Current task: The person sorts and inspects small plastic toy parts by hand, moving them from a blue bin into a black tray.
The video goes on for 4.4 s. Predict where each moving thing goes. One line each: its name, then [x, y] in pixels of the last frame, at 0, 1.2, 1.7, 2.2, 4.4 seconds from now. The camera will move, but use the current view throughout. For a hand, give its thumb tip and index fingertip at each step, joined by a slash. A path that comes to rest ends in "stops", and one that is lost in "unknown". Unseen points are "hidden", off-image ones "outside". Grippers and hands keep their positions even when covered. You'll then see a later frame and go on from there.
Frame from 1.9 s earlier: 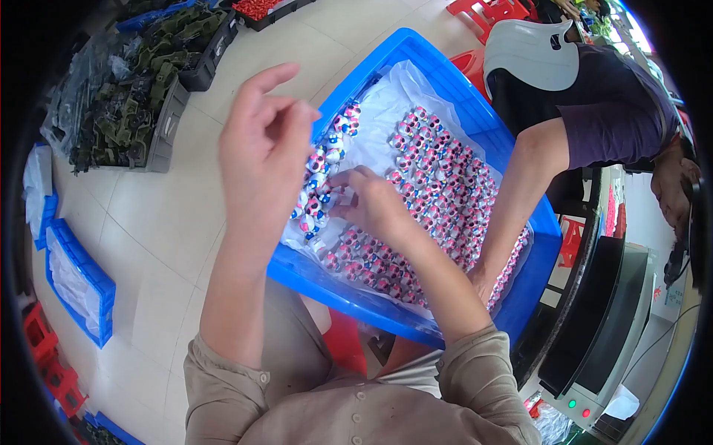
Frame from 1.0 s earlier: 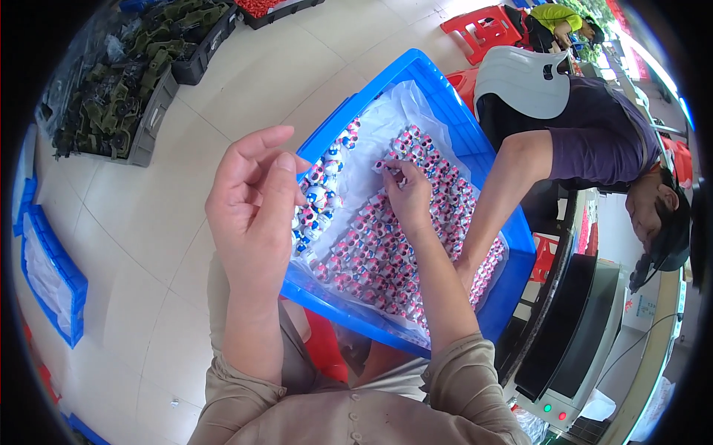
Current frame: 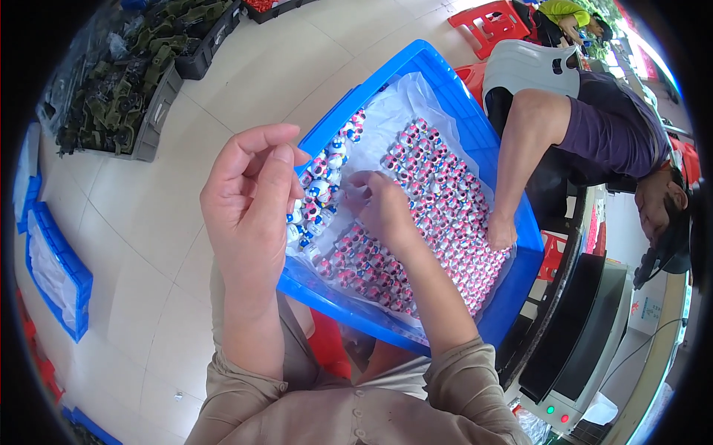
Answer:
small white, pink and blue toy figure: [360, 194] [388, 177] hidden hidden hidden
small white, pink and blue toy figure: hidden [336, 189] [335, 187] [351, 193] hidden
right hand: [353, 200]/[357, 182] [384, 184]/[394, 173] [338, 201]/[339, 184] [350, 200]/[355, 187] [316, 232]/[326, 217]

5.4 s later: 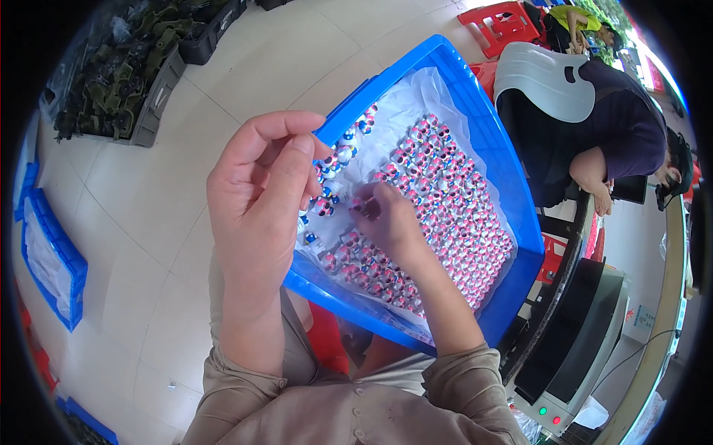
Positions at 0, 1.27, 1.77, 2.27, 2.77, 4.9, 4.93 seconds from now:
small white, pink and blue toy figure: [311, 238] [324, 238] [337, 223] [317, 232] hidden hidden hidden
right hand: [357, 217]/[361, 199] [323, 247]/[322, 233] [334, 231]/[336, 219] [320, 245]/[322, 231] [342, 232]/[344, 214] [330, 251]/[324, 233] [329, 251]/[323, 234]

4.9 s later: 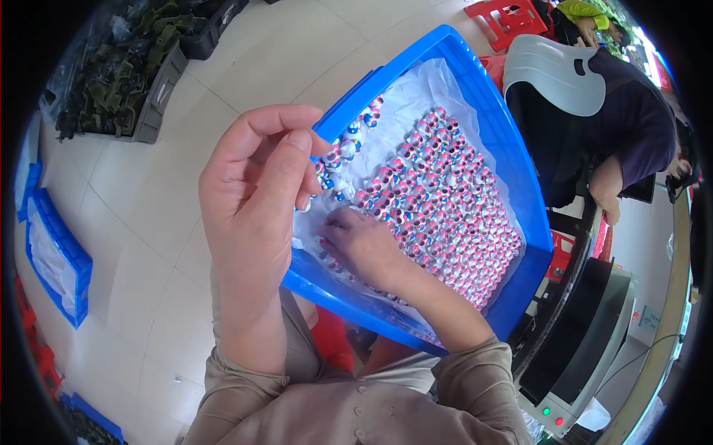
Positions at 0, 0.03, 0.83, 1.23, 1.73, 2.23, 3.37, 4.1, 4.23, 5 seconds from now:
left hand: [299, 136]/[316, 116] [299, 136]/[315, 116] [311, 142]/[325, 123] [320, 188]/[326, 171] [318, 177]/[323, 152] [319, 174]/[321, 153] stops
right hand: [333, 248]/[327, 230] [332, 248]/[326, 231] [337, 203]/[350, 169] [337, 241]/[331, 218] [320, 263]/[312, 248] [348, 238]/[340, 219] [341, 214]/[339, 203] [316, 238]/[313, 226] [317, 236]/[311, 223] [312, 242]/[312, 229]

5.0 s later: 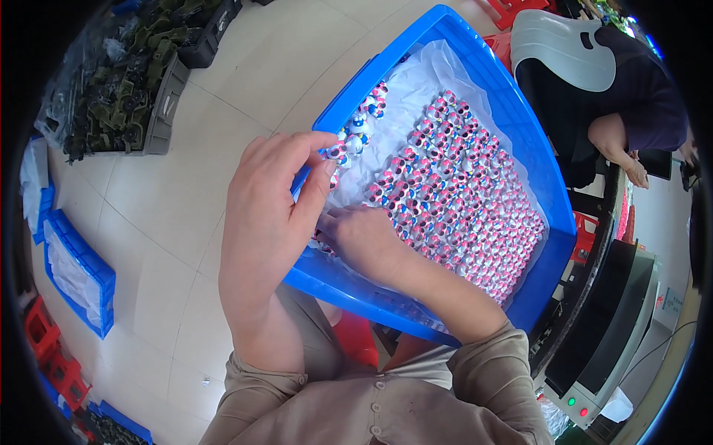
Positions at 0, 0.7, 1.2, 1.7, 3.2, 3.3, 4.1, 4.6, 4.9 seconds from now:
right hand: [328, 239]/[328, 225] [340, 215]/[343, 201] [344, 221]/[339, 208] [338, 225]/[336, 209] [351, 210]/[342, 198] [350, 208]/[343, 195] [366, 187]/[366, 182] [365, 187]/[362, 168] [340, 164]/[348, 146]

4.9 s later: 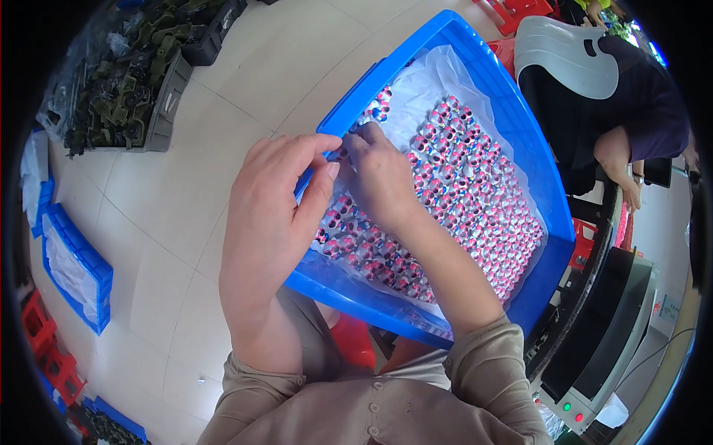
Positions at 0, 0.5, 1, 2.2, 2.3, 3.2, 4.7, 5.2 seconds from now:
small white, pink and blue toy figure: hidden [402, 171] [378, 176] hidden hidden hidden hidden hidden
small white, pink and blue toy figure: hidden hidden hidden hidden hidden hidden [395, 143] [390, 158]
left hand: [328, 170]/[331, 148] [324, 170]/[330, 144] [326, 169]/[329, 148] [325, 145]/[330, 133] [333, 148]/[338, 136] stops
right hand: [341, 167]/[350, 149] [386, 176]/[382, 160] [378, 185]/[369, 165] [383, 175]/[390, 167] [376, 181]/[385, 172] [375, 186]/[371, 168] [397, 154]/[398, 137] [384, 167]/[388, 151]

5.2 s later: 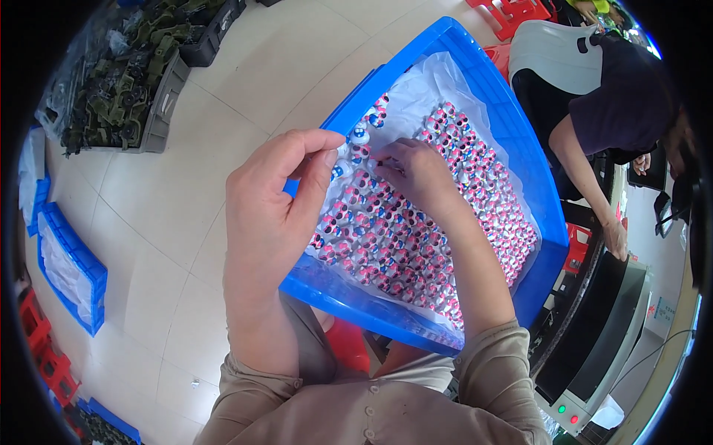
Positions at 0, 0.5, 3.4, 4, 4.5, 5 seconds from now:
small white, pink and blue toy figure: hidden hidden [381, 102] [400, 112] [417, 122] [416, 122]
right hand: [381, 172]/[385, 156] [354, 152]/[374, 149] [405, 151]/[408, 133] [365, 128]/[386, 108] [415, 135]/[412, 116] [400, 125]/[407, 110]

